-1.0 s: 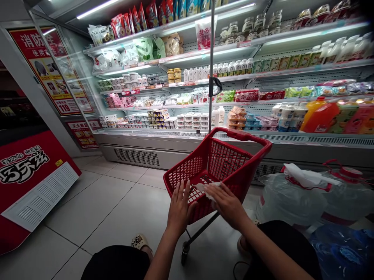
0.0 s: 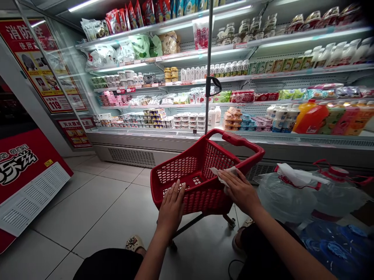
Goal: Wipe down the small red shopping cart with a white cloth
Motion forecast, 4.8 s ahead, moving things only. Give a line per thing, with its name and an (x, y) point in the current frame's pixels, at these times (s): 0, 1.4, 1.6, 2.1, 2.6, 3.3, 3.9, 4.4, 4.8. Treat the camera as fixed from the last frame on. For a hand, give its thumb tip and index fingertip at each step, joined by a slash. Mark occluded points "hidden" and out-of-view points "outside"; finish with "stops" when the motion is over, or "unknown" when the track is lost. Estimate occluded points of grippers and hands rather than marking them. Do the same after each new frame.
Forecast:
white cloth: (224, 174) (214, 178) (218, 176) (206, 183) (214, 179) (203, 187) (204, 186) (220, 175) (213, 182)
left hand: (182, 201)/(186, 184) (185, 204)/(187, 186) (182, 204)/(186, 186) (190, 206)/(190, 186) (198, 206)/(195, 187) (198, 205)/(197, 186) (198, 206)/(197, 187) (198, 206)/(197, 188) (191, 209)/(194, 191)
right hand: (228, 186)/(217, 173) (215, 191)/(207, 177) (223, 189)/(213, 175) (208, 197)/(201, 183) (213, 193)/(207, 179) (205, 202)/(196, 188) (207, 201)/(198, 187) (220, 188)/(214, 174) (220, 193)/(208, 181)

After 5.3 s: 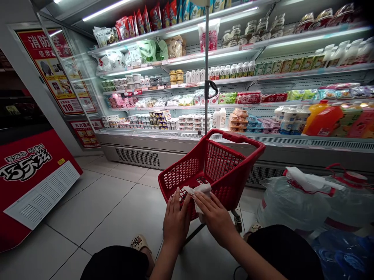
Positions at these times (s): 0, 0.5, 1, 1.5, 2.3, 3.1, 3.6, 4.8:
small red shopping cart: (207, 177) (207, 175) (207, 176) (206, 177) (199, 172) (201, 173) (203, 173) (200, 172)
white cloth: (199, 193) (206, 189) (222, 179) (208, 187) (199, 199) (215, 201) (227, 192) (226, 207)
left hand: (184, 210)/(190, 193) (189, 209)/(192, 191) (187, 209)/(187, 191) (184, 211)/(185, 192) (196, 216)/(193, 196) (201, 215)/(202, 194) (191, 208)/(199, 190) (211, 216)/(218, 197)
right hand: (205, 210)/(193, 196) (209, 204)/(199, 189) (225, 190)/(218, 176) (215, 202)/(204, 188) (198, 217)/(189, 202) (210, 218)/(206, 200) (230, 208)/(229, 191) (224, 228)/(219, 209)

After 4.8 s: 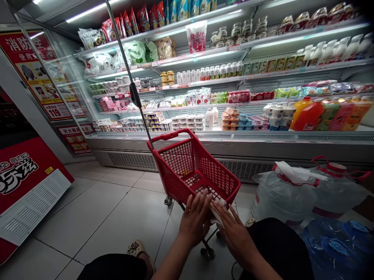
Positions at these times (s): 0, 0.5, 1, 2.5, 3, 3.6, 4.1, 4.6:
small red shopping cart: (193, 173) (189, 177) (186, 178) (189, 181) (188, 180) (189, 181) (187, 182) (185, 182)
white cloth: (219, 206) (227, 194) (224, 193) (210, 185) (232, 184) (227, 184) (206, 187) (232, 182)
left hand: (205, 216)/(210, 196) (210, 208)/(208, 184) (212, 208)/(208, 185) (202, 200)/(201, 180) (196, 197)/(194, 179) (194, 199)/(194, 179) (194, 199)/(193, 180) (186, 195)/(185, 180)
right hand: (218, 226)/(212, 208) (229, 211)/(227, 193) (222, 208)/(218, 191) (206, 199)/(203, 183) (227, 195)/(228, 179) (224, 197)/(221, 181) (205, 198)/(199, 183) (229, 191)/(226, 178)

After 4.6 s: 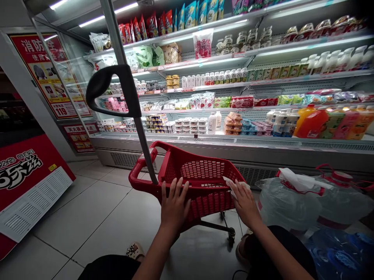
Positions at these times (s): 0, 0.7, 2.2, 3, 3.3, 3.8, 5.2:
white cloth: (236, 186) (224, 184) (189, 187) (206, 187) (193, 186) (219, 184) (175, 185)
left hand: (190, 197)/(189, 182) (189, 198)/(188, 181) (186, 199)/(186, 178) (189, 200)/(189, 178) (187, 200)/(188, 179) (190, 200)/(189, 178) (169, 193)/(170, 174)
right hand: (232, 195)/(230, 182) (223, 193)/(220, 180) (184, 199)/(180, 183) (201, 199)/(199, 183) (189, 203)/(186, 187) (214, 193)/(213, 179) (174, 196)/(165, 180)

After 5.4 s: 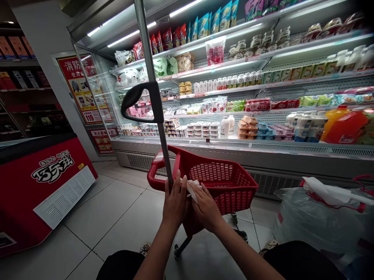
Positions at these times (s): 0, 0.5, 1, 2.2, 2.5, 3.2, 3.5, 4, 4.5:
small red shopping cart: (202, 187) (200, 184) (197, 186) (185, 185) (185, 184) (191, 187) (194, 185) (200, 188) (202, 193)
white cloth: (193, 188) (226, 188) (220, 195) (223, 199) (215, 208) (225, 208) (218, 220) (223, 224) (216, 234)
left hand: (184, 195)/(186, 176) (186, 196)/(188, 179) (191, 203)/(198, 184) (191, 203)/(185, 190) (193, 202)/(187, 188) (191, 205)/(187, 187) (210, 217)/(207, 199) (203, 218)/(201, 198) (197, 218)/(192, 197)
right hand: (193, 199)/(185, 184) (223, 195)/(217, 184) (222, 205)/(216, 190) (227, 206)/(218, 196) (219, 220)/(210, 210) (232, 215)/(223, 202) (220, 237)/(211, 218) (234, 238)/(220, 219) (232, 246)/(210, 227)

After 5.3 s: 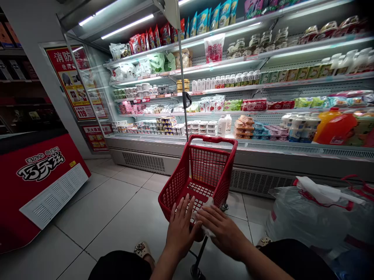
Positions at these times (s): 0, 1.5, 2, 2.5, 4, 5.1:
small red shopping cart: (199, 185) (207, 184) (207, 186) (204, 186) (204, 182) (210, 179)
white cloth: (207, 213) (209, 200) (242, 174) (227, 184) (204, 195) (224, 193)
left hand: (199, 221)/(195, 199) (201, 216)/(195, 197) (190, 213)/(189, 197) (184, 211)/(186, 197) (191, 210)/(190, 194) (203, 211)/(200, 189)
right hand: (213, 232)/(195, 217) (210, 214)/(202, 198) (242, 185)/(236, 172) (230, 196)/(222, 183) (211, 211)/(202, 196) (220, 211)/(215, 195)

